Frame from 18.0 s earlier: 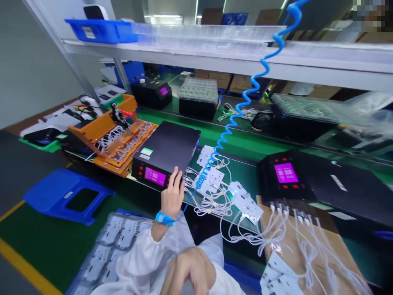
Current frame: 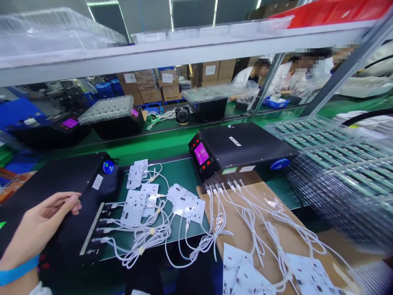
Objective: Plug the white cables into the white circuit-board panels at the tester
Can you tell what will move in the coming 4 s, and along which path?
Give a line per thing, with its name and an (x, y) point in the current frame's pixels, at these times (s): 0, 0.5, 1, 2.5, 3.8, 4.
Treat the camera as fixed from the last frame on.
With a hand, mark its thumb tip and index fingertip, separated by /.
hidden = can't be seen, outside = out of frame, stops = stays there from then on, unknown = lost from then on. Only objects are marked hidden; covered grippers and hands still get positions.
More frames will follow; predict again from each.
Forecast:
white circuit-board panel: (189, 206) (189, 206) (178, 198) (178, 191) (172, 176) (172, 175)
left hand: (80, 197)/(77, 195) (128, 200)/(129, 196) (162, 196)/(163, 193) (180, 182)/(176, 179) (166, 172)/(166, 166) (166, 171)/(166, 166)

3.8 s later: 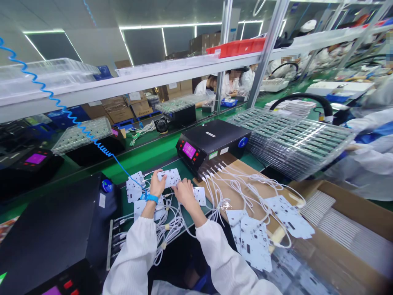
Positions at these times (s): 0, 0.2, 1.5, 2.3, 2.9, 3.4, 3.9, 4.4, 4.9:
white circuit-board panel: (170, 177) (170, 177) (179, 174) (176, 176) (178, 176) (184, 184) (181, 184) stops
white circuit-board panel: (198, 196) (198, 196) hidden (186, 194) (186, 193) (186, 192) (186, 190) stops
left hand: (164, 175)/(163, 170) (164, 174)/(163, 170) (176, 174)/(180, 172) (182, 197)/(179, 174) (185, 184)/(180, 175) (187, 181)/(183, 187) (181, 178)/(178, 185) (176, 176)/(175, 184) (172, 176)/(174, 184)

